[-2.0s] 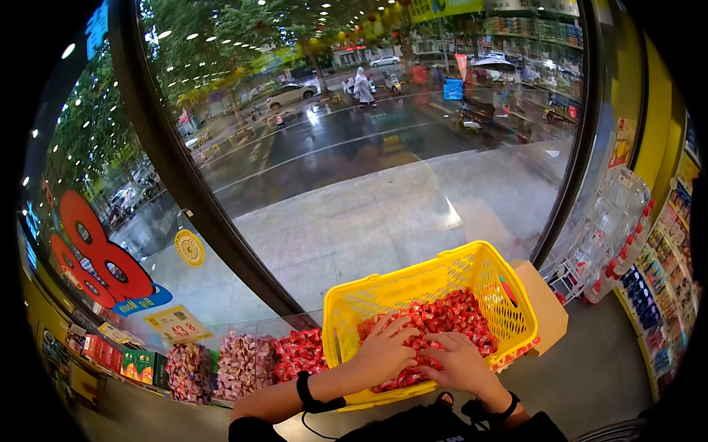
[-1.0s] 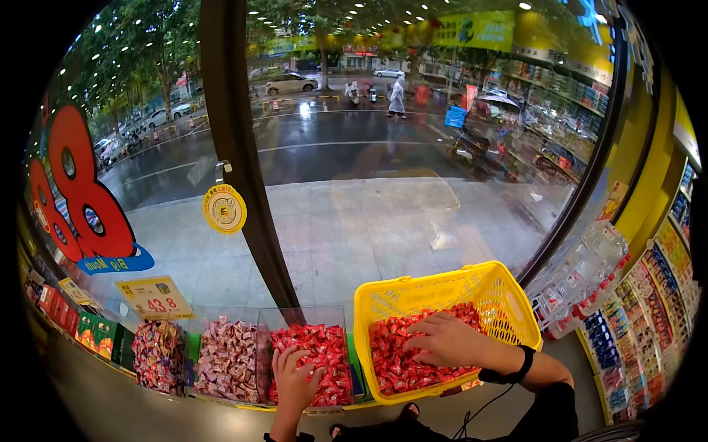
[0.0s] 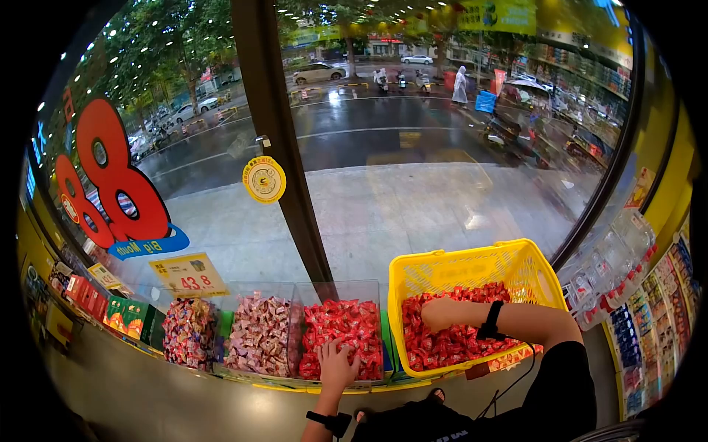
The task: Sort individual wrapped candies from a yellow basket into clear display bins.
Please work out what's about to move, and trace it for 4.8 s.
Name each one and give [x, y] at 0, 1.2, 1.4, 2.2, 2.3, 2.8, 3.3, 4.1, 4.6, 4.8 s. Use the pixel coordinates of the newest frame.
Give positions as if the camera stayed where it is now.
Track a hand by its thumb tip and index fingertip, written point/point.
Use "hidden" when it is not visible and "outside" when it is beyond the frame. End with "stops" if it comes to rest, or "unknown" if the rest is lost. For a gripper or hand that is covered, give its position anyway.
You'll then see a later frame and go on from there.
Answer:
red wrapped candy: hidden hidden hidden hidden hidden hidden hidden [469, 339] [418, 356] [421, 353]
left hand: [358, 358]/[351, 351] [404, 373]/[399, 362] [402, 374]/[400, 362] [362, 331]/[357, 314] [386, 328]/[384, 309] [506, 281]/[509, 270] [467, 312]/[465, 309] [462, 344]/[462, 335] [413, 365]/[410, 352] [413, 360]/[413, 349]
right hand: [436, 329]/[438, 325] [415, 368]/[414, 357] [411, 372]/[410, 362] [455, 352]/[454, 342] [472, 347]/[472, 336] [531, 311]/[532, 302] [527, 318]/[528, 309] [473, 343]/[475, 333] [427, 359]/[428, 351] [428, 356]/[430, 348]

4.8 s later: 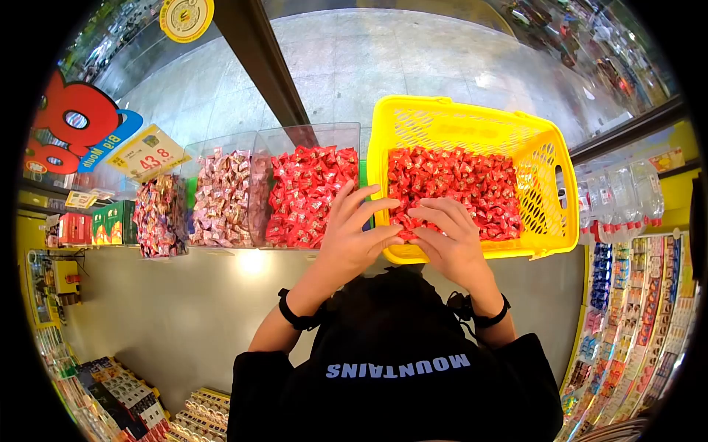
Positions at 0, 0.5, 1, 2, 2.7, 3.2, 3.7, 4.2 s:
red wrapped candy: hidden hidden hidden hidden hidden [532, 217] [446, 242] hidden
left hand: [395, 243]/[395, 229] [309, 204]/[303, 199] [262, 185]/[250, 177] [536, 174]/[540, 162] [458, 206]/[456, 189] [528, 220]/[526, 207] [434, 249]/[438, 235] [310, 205]/[301, 195]
right hand: [415, 240]/[418, 231] [412, 232]/[415, 218] [414, 231]/[417, 222] [545, 219]/[550, 210] [544, 215]/[549, 208] [525, 227]/[536, 211] [451, 246]/[450, 237] [419, 245]/[423, 188]

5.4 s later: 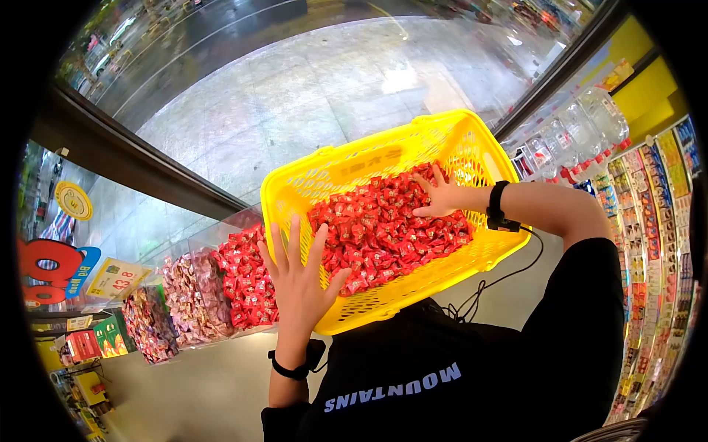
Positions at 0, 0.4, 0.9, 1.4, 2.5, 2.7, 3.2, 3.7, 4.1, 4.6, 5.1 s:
red wrapped candy: hidden hidden hidden hidden [319, 323] [260, 310] hidden hidden hidden hidden hidden
right hand: [413, 218]/[412, 175] [407, 224]/[402, 186] [393, 267]/[355, 250] [388, 247]/[384, 247] [332, 322]/[328, 314] [334, 312]/[322, 300] [330, 308]/[315, 293] [382, 307]/[375, 291] [466, 249]/[467, 233] [462, 261]/[461, 244] [456, 247]/[461, 221]

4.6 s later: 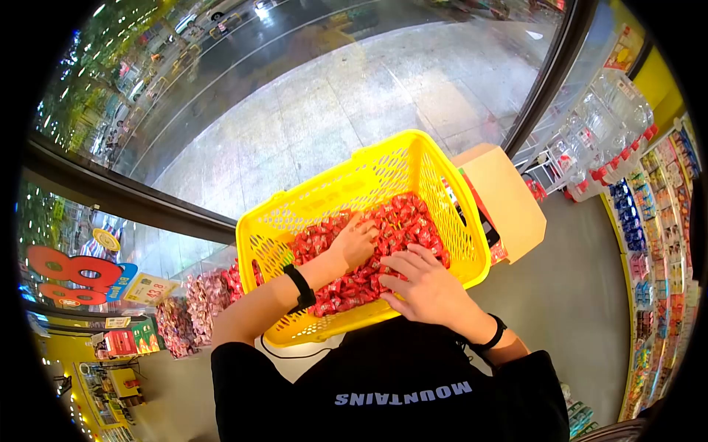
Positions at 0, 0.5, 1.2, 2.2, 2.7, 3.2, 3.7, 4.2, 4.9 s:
red wrapped candy: hidden [373, 274] [284, 329] hidden hidden hidden hidden hidden hidden
left hand: [364, 256]/[365, 250] [364, 278]/[357, 265] [283, 336]/[276, 324] [257, 313]/[251, 312] [256, 319]/[246, 309] [311, 278]/[310, 258] [379, 280]/[384, 267] [384, 270]/[384, 260] [311, 315]/[309, 310]
right hand: [385, 298]/[387, 281] [375, 285]/[378, 259] [292, 333]/[284, 325] [282, 328]/[280, 320] [283, 331]/[280, 322] [391, 296]/[393, 284] [401, 288]/[403, 274] [400, 282]/[402, 267] [330, 320]/[330, 308]

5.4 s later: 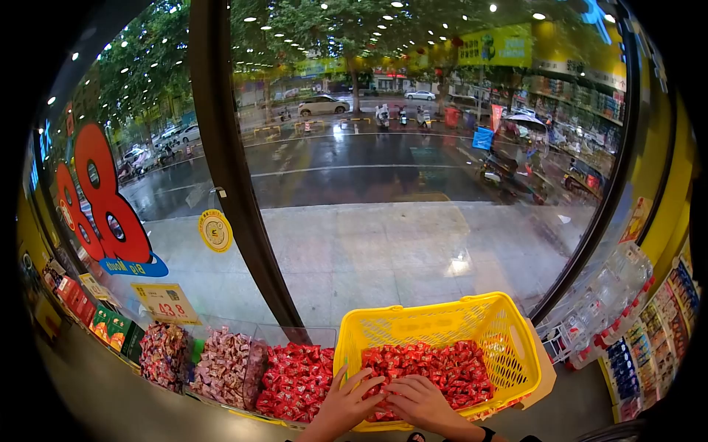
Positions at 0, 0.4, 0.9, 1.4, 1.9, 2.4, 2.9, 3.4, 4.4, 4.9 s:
red wrapped candy: hidden hidden hidden hidden hidden [411, 404] [431, 398] [394, 403] hidden hidden
left hand: [375, 408]/[380, 396] [311, 384]/[305, 379] [319, 397]/[315, 393] [317, 396]/[314, 392] [312, 382]/[302, 366] [405, 409]/[407, 395] [425, 404]/[426, 394] [384, 407]/[381, 401] [348, 380]/[347, 364] [468, 363]/[473, 349]
right hand: [390, 407]/[388, 396] [400, 403]/[400, 394] [407, 391]/[402, 378] [415, 391]/[416, 385] [417, 388]/[418, 384] [422, 406]/[420, 397] [440, 402]/[441, 394] [409, 409]/[407, 398] [416, 403]/[414, 394] [488, 390]/[491, 381]

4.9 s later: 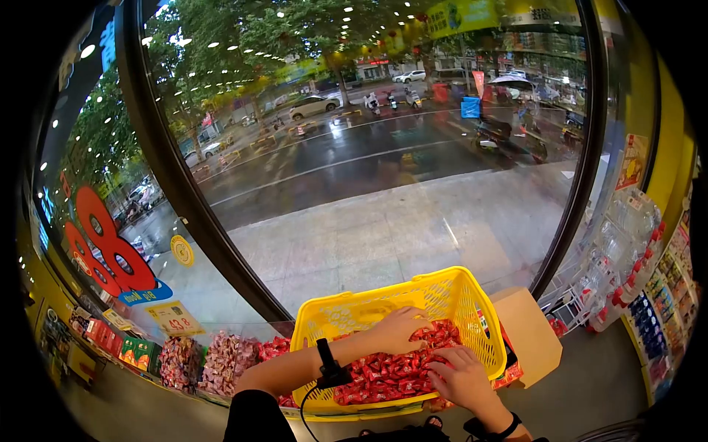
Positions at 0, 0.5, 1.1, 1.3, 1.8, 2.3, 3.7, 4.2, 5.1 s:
red wrapped candy: hidden hidden [434, 362] [411, 380] [323, 383] [281, 374] hidden hidden hidden
left hand: [422, 346]/[429, 331] [414, 368]/[417, 362] [421, 367]/[425, 364] [401, 382]/[409, 378] [318, 387]/[318, 378] [280, 377]/[275, 370] [272, 379]/[265, 367] [329, 394]/[332, 381] [324, 395]/[317, 387]
right hand: [431, 377]/[433, 367] [430, 379]/[433, 371] [430, 369]/[435, 342] [397, 380]/[395, 360] [327, 387]/[323, 375] [308, 389]/[304, 376] [320, 377]/[313, 372] [329, 404]/[319, 398] [320, 397]/[314, 385]

